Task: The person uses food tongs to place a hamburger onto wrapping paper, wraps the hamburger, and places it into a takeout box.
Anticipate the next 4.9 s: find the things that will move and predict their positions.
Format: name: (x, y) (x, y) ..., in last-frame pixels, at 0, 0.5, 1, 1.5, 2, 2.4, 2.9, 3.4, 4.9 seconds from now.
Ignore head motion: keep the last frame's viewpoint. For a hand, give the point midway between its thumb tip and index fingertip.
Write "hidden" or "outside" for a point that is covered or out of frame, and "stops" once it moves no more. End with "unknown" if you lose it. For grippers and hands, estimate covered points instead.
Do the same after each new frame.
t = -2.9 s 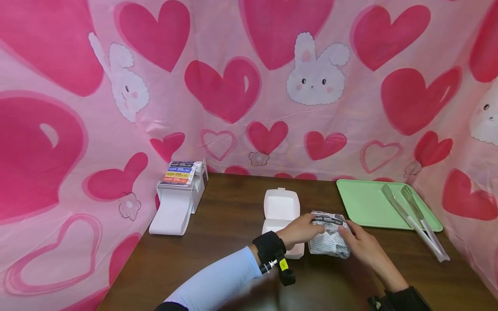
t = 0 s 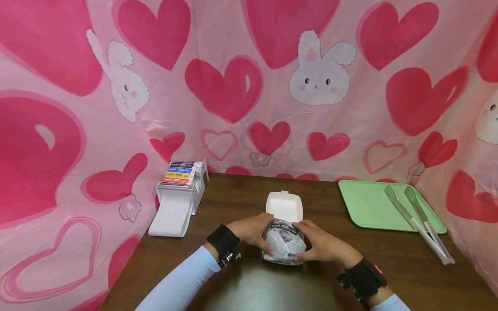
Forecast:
white and red clamshell takeout box: (284, 227) (284, 227) (284, 227) (284, 227) (284, 227) (284, 227) (284, 227) (283, 226) (282, 239)
left hand: (273, 239) (272, 242) (271, 243) (271, 243) (270, 243) (271, 243) (266, 232) (265, 203) (266, 232)
right hand: (291, 242) (290, 243) (289, 243) (293, 243) (295, 244) (293, 245) (302, 232) (300, 209) (295, 243)

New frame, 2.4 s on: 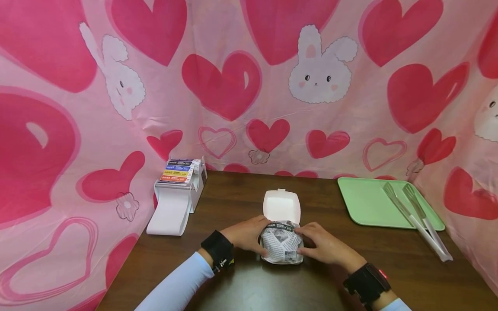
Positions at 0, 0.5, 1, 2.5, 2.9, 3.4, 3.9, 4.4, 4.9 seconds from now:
white and red clamshell takeout box: (282, 225) (282, 225) (282, 225) (282, 238) (281, 239) (281, 238) (280, 235) stops
left hand: (270, 242) (265, 231) (264, 202) (265, 231) (267, 246) (266, 239) (265, 231) (265, 230) (264, 227)
right hand: (292, 244) (302, 231) (299, 207) (294, 242) (294, 247) (292, 240) (291, 236) stops

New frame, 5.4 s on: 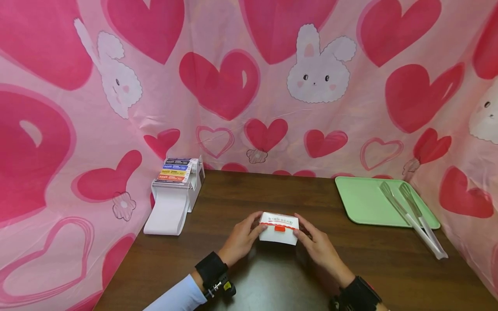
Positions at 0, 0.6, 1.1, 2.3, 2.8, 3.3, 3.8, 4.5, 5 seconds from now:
left hand: (262, 222) (267, 220) (268, 228) (268, 230) (267, 228) (267, 226) (267, 227) (275, 236) (276, 237)
right hand: (292, 225) (286, 223) (285, 224) (280, 224) (279, 226) (280, 223) (279, 224) (282, 220) (283, 219)

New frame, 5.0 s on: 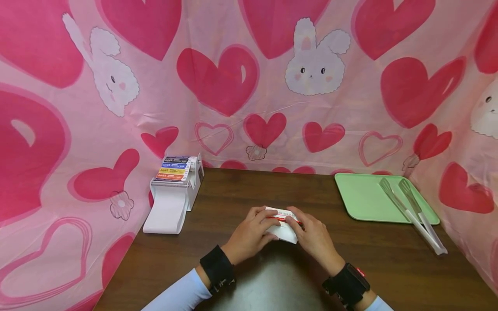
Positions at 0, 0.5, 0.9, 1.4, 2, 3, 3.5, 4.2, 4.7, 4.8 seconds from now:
left hand: (276, 234) (274, 237) (275, 236) (262, 215) stops

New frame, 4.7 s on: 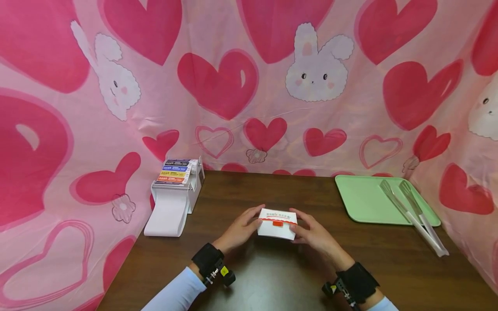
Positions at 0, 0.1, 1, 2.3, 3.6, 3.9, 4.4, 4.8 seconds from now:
left hand: (261, 215) (264, 217) (267, 222) (266, 221) (274, 235) stops

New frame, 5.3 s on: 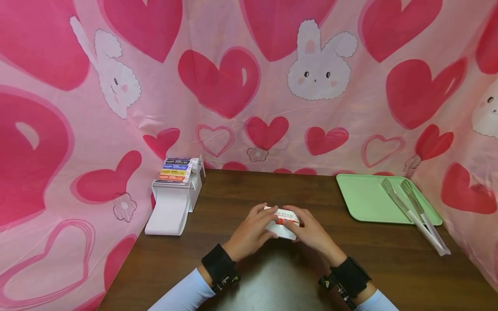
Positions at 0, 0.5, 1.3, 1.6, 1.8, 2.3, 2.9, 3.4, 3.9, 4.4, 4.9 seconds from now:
left hand: (275, 232) (274, 229) (265, 224) (263, 213) (263, 214) (263, 213) (264, 215) (265, 215) (264, 215) (264, 214) (266, 217)

